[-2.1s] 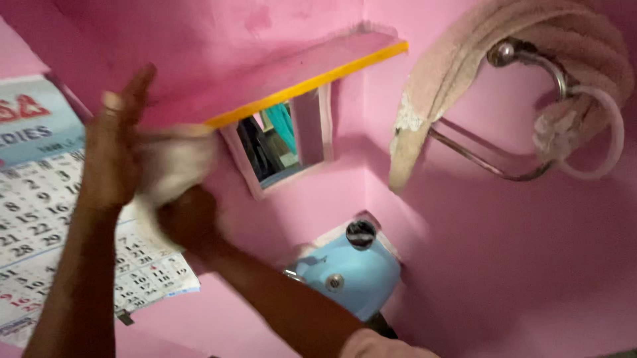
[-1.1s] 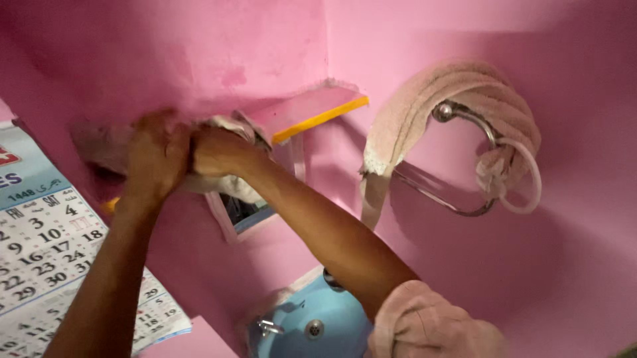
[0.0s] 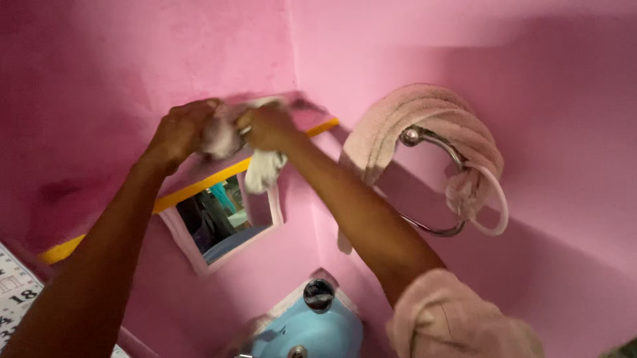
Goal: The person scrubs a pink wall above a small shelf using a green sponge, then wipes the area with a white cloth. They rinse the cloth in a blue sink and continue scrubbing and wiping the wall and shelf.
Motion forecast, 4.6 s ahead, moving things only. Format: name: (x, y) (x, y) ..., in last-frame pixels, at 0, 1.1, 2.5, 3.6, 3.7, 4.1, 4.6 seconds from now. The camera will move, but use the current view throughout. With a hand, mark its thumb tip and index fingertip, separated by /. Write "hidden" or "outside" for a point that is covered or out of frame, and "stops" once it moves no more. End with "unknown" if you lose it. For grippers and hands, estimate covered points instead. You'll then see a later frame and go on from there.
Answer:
white cloth: (249, 141) (284, 141) (295, 125) (320, 108) (304, 102) (284, 117) (296, 123)
left hand: (212, 106)/(221, 108) (284, 111)/(286, 103) (243, 125)/(248, 110) (223, 116)/(219, 119) (227, 110)/(226, 118) (261, 112)/(241, 99) (259, 128)/(249, 118)
right hand: (245, 137)/(237, 130) (277, 115)/(288, 111) (292, 111)/(296, 101) (283, 100)/(282, 91) (287, 103)/(285, 92) (277, 109)/(282, 103) (283, 120)/(289, 112)

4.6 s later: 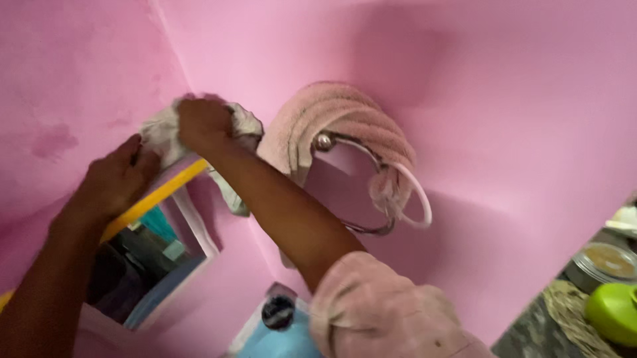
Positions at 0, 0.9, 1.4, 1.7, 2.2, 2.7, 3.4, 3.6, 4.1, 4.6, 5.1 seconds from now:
white cloth: (204, 139) (207, 133) (232, 133) (233, 125) (213, 157) (208, 161) (211, 149) (211, 140) (209, 151) (229, 149) (218, 150)
left hand: (152, 157)/(141, 146) (140, 158)/(129, 129) (172, 137)/(166, 119) (167, 123)/(155, 113) (143, 111)/(155, 123) (138, 112)/(157, 134) (145, 123)/(163, 146) (137, 119)/(158, 134) (129, 117)/(117, 88) (168, 142)/(142, 99) (111, 145)/(73, 115)
right hand: (186, 140)/(192, 129) (191, 126)/(194, 99) (179, 148)/(179, 134) (196, 119)/(197, 117) (179, 147)/(175, 139) (175, 163)/(176, 150) (186, 137)/(188, 132) (181, 129)/(184, 125) (189, 129)/(190, 127) (193, 131)/(199, 129) (188, 123)/(186, 122)

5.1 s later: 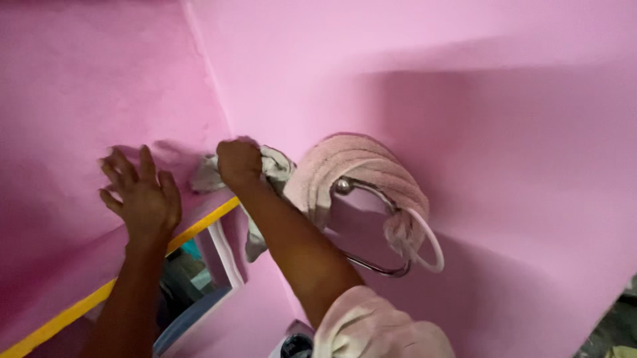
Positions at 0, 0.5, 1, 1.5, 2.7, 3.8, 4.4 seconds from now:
white cloth: (249, 179) (254, 185) (230, 258) (221, 183) (210, 198) (115, 237) (122, 235)
left hand: (164, 172)/(137, 146) (170, 189)/(153, 153) (173, 171)/(176, 151) (162, 170)/(162, 153) (161, 153)/(167, 167) (17, 204)/(40, 218) (64, 192)/(101, 206)
right hand: (226, 154)/(224, 154) (236, 153)/(234, 150) (236, 226)/(232, 218) (223, 138)/(225, 127) (200, 185)/(197, 173) (108, 249)/(95, 248) (154, 242)/(129, 231)

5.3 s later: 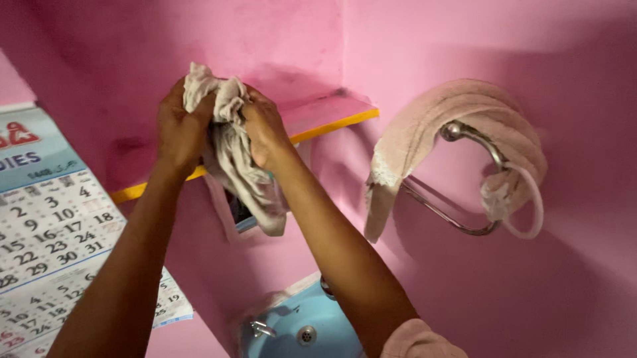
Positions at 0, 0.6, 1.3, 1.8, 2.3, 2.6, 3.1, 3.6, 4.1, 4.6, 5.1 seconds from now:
white cloth: (229, 139) (184, 104) (143, 140) hidden hidden hidden hidden hidden hidden hidden hidden
green sponge: hidden hidden hidden hidden (349, 270) (349, 270) (353, 282) (345, 279) (331, 297) (313, 326) (311, 333)
chrome tap handle: (256, 326) (256, 326) (256, 326) (256, 326) (256, 326) (256, 326) (256, 326) (256, 326) (256, 326) (286, 320) (299, 307)
left hand: (214, 92)/(214, 77) (130, 61)/(84, 26) (208, 142)/(184, 104) (299, 202)/(302, 188) (322, 257)/(320, 242) (331, 275)/(326, 258) (352, 299)/(346, 279) (346, 300)/(338, 271) (319, 301)/(314, 288) (300, 324)/(298, 315) (308, 335)/(308, 331)
right hand: (236, 104)/(223, 85) (196, 93)/(192, 57) (240, 139)/(233, 123) (285, 198)/(281, 192) (321, 267)/(322, 255) (345, 277)/(347, 265) (356, 282)/(359, 280) (348, 280)/(352, 275) (330, 298)/(324, 292) (308, 327)/(306, 321) (307, 323)/(307, 324)

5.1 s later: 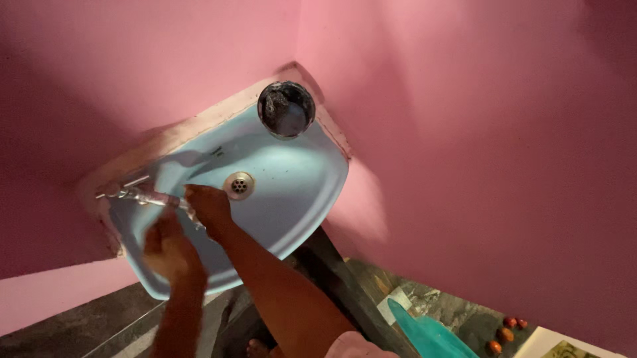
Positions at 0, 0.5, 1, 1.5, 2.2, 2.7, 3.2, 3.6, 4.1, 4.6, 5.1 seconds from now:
green sponge: (191, 209) (185, 185) (200, 192) (194, 195) (177, 189) (184, 195) (190, 201) (180, 190) (185, 189) (184, 192) (175, 218)
left hand: (179, 216)/(180, 209) (196, 185)/(205, 189) (190, 182)/(205, 177) (181, 179)/(198, 173) (165, 183)/(180, 176) (172, 181)/(186, 175) (176, 183)/(191, 175) (176, 184)/(188, 176) (179, 187)/(187, 177) (199, 196)/(205, 177) (205, 216)/(204, 201)
right hand: (184, 193)/(185, 194) (197, 184)/(187, 180) (201, 187)/(203, 193) (196, 179)/(191, 181) (175, 188)/(171, 187) (182, 182)/(182, 188) (190, 197)/(184, 188) (182, 178)/(181, 189) (181, 189)/(180, 188) (188, 183)/(189, 186) (197, 210)/(187, 207)

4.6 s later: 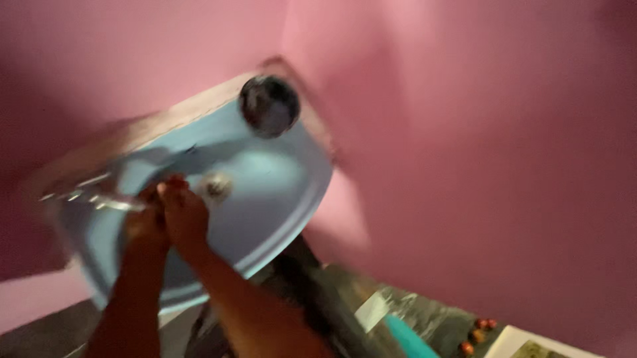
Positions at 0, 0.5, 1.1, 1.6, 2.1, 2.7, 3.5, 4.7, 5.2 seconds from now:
green sponge: (159, 201) (152, 229) (141, 267) (117, 253) (150, 201) (60, 156) hidden hidden hidden
chrome tap handle: (78, 189) (78, 189) (63, 260) (54, 234) (59, 231) (59, 231) (59, 231) hidden hidden
left hand: (177, 203)/(182, 183) (184, 224)/(183, 208) (113, 242)/(107, 217) (89, 232)/(85, 221) (105, 200)/(94, 188) (57, 165)/(65, 166) unknown
right hand: (164, 190)/(165, 193) (175, 218)/(164, 216) (133, 246)/(136, 247) (122, 235)/(113, 232) (129, 208)/(136, 195) (34, 160)/(36, 149) unknown

